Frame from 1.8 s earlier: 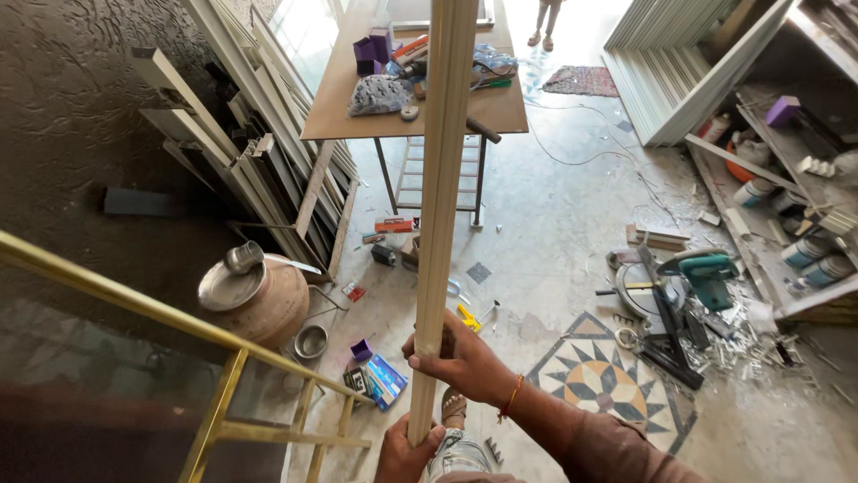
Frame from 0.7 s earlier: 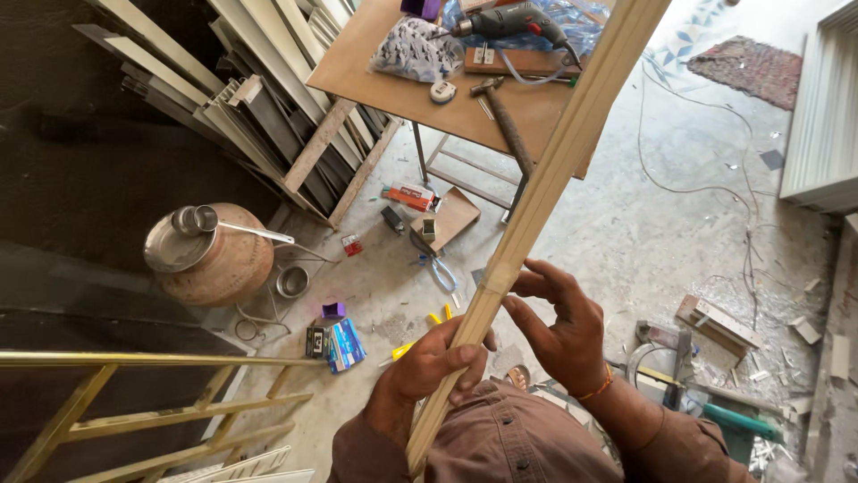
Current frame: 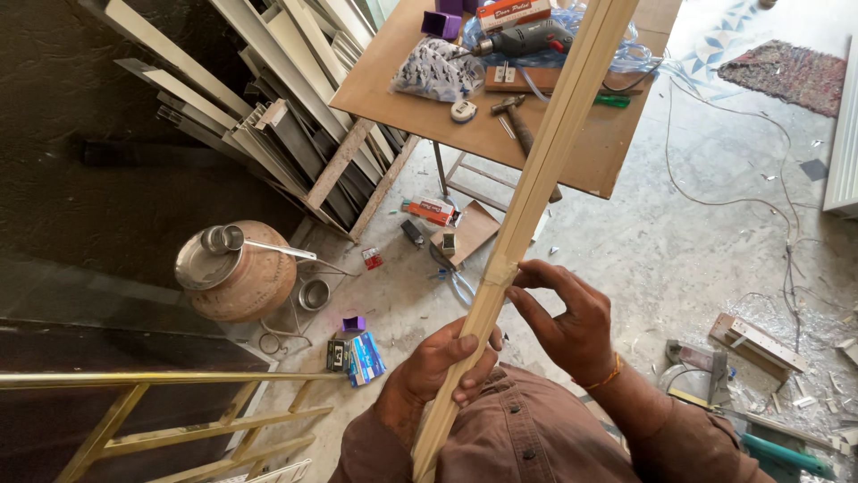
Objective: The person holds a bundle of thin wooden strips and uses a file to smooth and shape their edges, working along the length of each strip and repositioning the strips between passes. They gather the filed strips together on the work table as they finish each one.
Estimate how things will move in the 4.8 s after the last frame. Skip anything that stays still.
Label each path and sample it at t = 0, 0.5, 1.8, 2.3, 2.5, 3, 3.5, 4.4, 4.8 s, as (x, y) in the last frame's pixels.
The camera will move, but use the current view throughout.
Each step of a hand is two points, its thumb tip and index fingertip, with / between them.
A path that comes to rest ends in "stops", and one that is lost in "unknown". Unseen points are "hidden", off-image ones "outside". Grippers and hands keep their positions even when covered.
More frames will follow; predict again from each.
bundle of thin wooden strips: (520, 228) (499, 243) (501, 241) (502, 239) (504, 230) (496, 248) (484, 251) (487, 245) (509, 226)
left hand: (469, 333)/(496, 343) (448, 342)/(476, 354) (461, 355)/(479, 358) (463, 357)/(479, 360) (465, 353)/(481, 356) (467, 347)/(478, 348) (453, 347)/(472, 347) (456, 352)/(465, 352) (479, 345)/(464, 342)
right hand: (513, 292)/(525, 264) (494, 293)/(498, 279) (502, 291)/(505, 274) (503, 293)/(504, 286) (501, 290)/(507, 287) (505, 318)/(514, 313) (498, 309)/(505, 300) (508, 312)/(505, 297) (551, 326)/(537, 318)

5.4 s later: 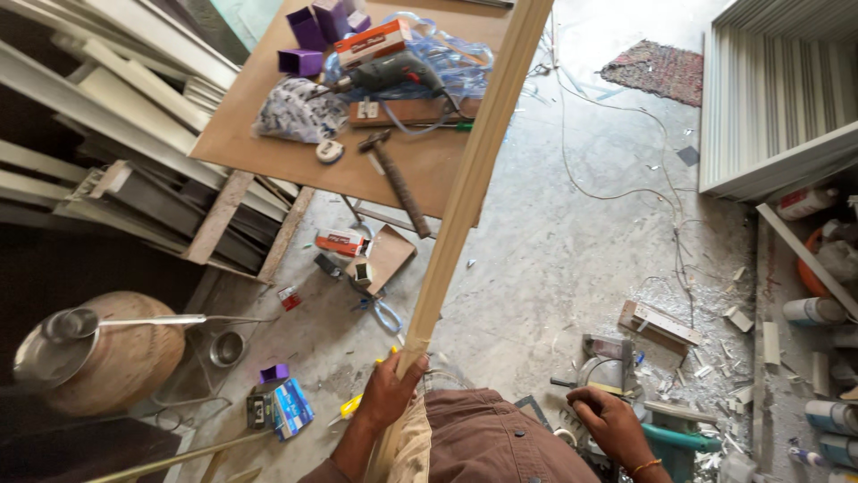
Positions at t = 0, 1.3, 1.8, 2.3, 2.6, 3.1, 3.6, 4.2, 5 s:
bundle of thin wooden strips: (456, 228) outside (526, 46) (548, 52) (578, 38) (612, 29) (622, 23) (631, 9) (639, 11)
yellow utility knife: hidden (443, 37) (589, 84) (580, 67) (602, 56) (638, 19) outside (647, 15) (691, 8)
left hand: (425, 360)/(421, 366) (554, 103)/(540, 130) (539, 86)/(532, 98) (547, 72)/(544, 86) (566, 58)/(572, 62) (591, 56)/(595, 46) (602, 50)/(601, 41) (608, 39)/(611, 26) (633, 56)/(613, 78)
right hand: (578, 403)/(573, 398) (459, 51)/(455, 44) (594, 95)/(584, 101) (582, 70)/(580, 60) (600, 52)/(618, 17) (635, 19)/outside (647, 2)/outside (644, 1)/outside (675, 12)/(669, 12)

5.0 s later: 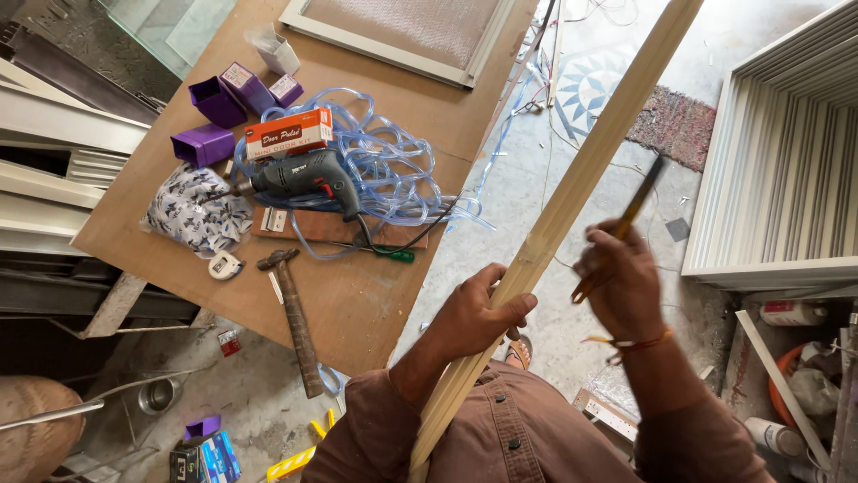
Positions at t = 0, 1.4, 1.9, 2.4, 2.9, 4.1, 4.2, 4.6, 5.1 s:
bundle of thin wooden strips: (555, 225) (576, 210) (585, 192) (577, 195) (608, 196) (630, 155) (623, 153) (604, 149) (605, 154)
yellow utility knife: (622, 228) (567, 247) (622, 214) (648, 169) (602, 237) (716, 90) (710, 82) (664, 97) (664, 102)
left hand: (532, 296)/(521, 289) (507, 311)/(490, 309) (462, 374)/(454, 368) (422, 435)/(413, 432) (571, 223)/(564, 198) (603, 215)/(580, 218) (597, 212)/(575, 215) (585, 207)/(563, 209) (584, 214)/(559, 217)
right hand: (600, 230)/(599, 220) (540, 280)/(533, 276) (590, 227)/(585, 209) (610, 178)/(593, 179) (565, 272)/(557, 264) (705, 97)/(747, 67) (697, 92)/(739, 67) (657, 97)/(697, 68) (663, 107)/(696, 78)

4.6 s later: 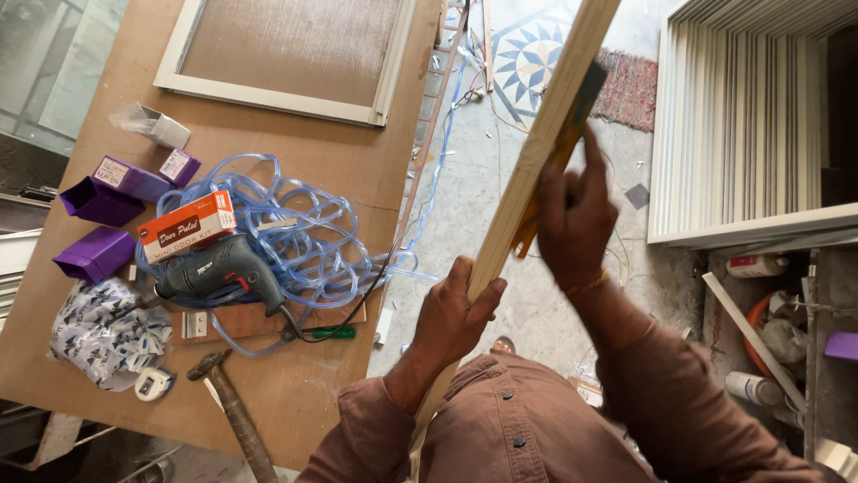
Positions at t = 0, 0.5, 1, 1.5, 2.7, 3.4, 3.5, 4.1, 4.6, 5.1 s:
bundle of thin wooden strips: (513, 208) (515, 215) (524, 214) (525, 206) (526, 201) (542, 189) (540, 195) (535, 205) (575, 220) (616, 203)
yellow utility knife: (563, 150) (567, 150) (576, 162) (517, 144) (566, 195) (604, 161) (604, 166) (596, 167) (564, 150) (407, 231)
strip of beige tape: hidden hidden hidden hidden hidden hidden hidden hidden (590, 223) (497, 244)
left hand: (503, 281)/(484, 278) (503, 290)/(481, 289) (503, 293)/(487, 297) (492, 291)/(479, 297) (499, 291)/(481, 291) (514, 288)/(486, 294) (514, 288)/(485, 296) (512, 292)/(485, 300) (522, 318)/(525, 322) (530, 339)/(533, 356)
right hand: (554, 154)/(593, 112) (566, 158)/(596, 118) (567, 196)/(563, 176) (528, 225)/(517, 208) (536, 218)/(535, 211) (567, 195)/(566, 184) (569, 195)/(564, 184) (568, 192)/(561, 194) (567, 189)/(554, 183) (471, 264)/(448, 265)

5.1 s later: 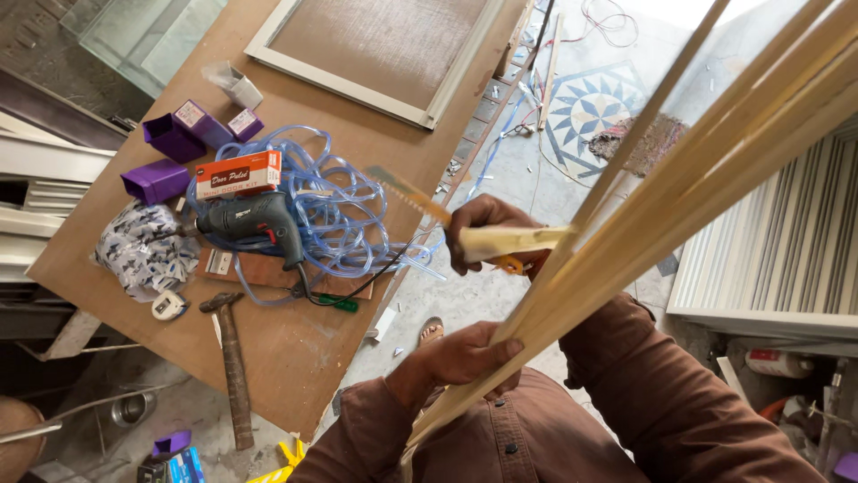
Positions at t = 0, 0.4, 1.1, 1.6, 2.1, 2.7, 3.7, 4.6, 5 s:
bundle of thin wooden strips: (630, 235) (666, 266) (585, 240) (584, 239) (572, 220) (508, 233) (433, 205) (449, 139) (444, 170)
yellow utility knife: (432, 211) (405, 293) (764, 235) (657, 208) (754, 271) hidden hidden hidden (469, 162)
strip of beige tape: (509, 241) (441, 316) (688, 307) hidden hidden hidden hidden hidden hidden
left hand: (520, 343)/(520, 363) (541, 353)/(547, 368) (524, 320)/(503, 327) (523, 316)/(502, 323) (509, 306)/(502, 305) (638, 97)/(606, 116) (384, 383)/(371, 382) (426, 276)/(412, 289) (433, 261)/(414, 268)
right hand: (482, 253)/(461, 251) (424, 316)/(418, 318) (716, 272)/(708, 257) (595, 258)/(601, 243) (660, 299)/(678, 297) (456, 312)/(457, 312) outside (459, 119)/(455, 106) (461, 184)/(454, 181)

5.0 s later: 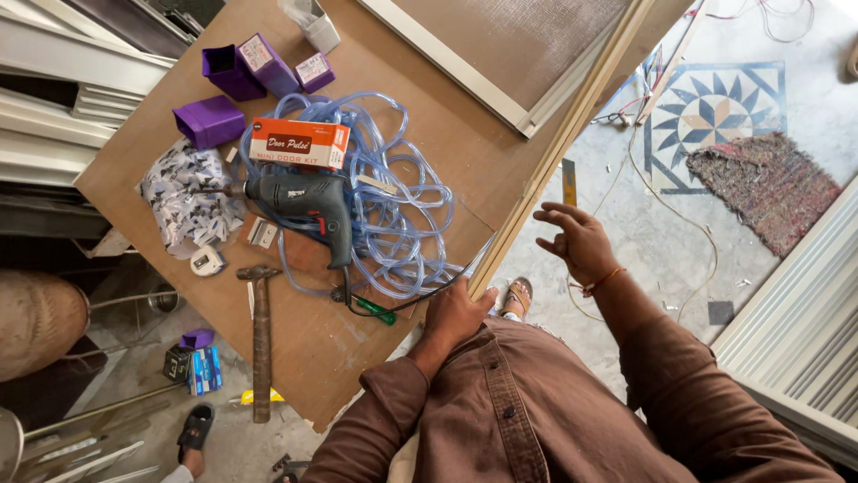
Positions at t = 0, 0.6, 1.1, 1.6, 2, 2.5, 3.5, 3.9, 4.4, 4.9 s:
bundle of thin wooden strips: (536, 188) (532, 199) (533, 202) (531, 204) (532, 204) (538, 206) (537, 217) (526, 216) (533, 212) (540, 214)
yellow utility knife: (570, 188) (572, 177) (572, 176) (589, 170) (571, 167) (566, 177) (574, 212) (553, 216) (553, 214) (559, 219)
left hand: (495, 290)/(470, 284) (497, 299)/(462, 285) (501, 303)/(465, 291) (495, 288)/(461, 307) (486, 282)/(468, 301) (492, 290)/(477, 273) (500, 287)/(497, 298) (495, 285)/(481, 288) stops
right hand: (553, 213)/(543, 202) (537, 202)/(537, 207) (547, 204)/(541, 214) (542, 216)/(553, 196) (528, 216)/(541, 191) (519, 220)/(539, 221) (532, 236)/(536, 239) (531, 240)/(528, 237) (533, 235)/(527, 237) (537, 241)/(530, 242)

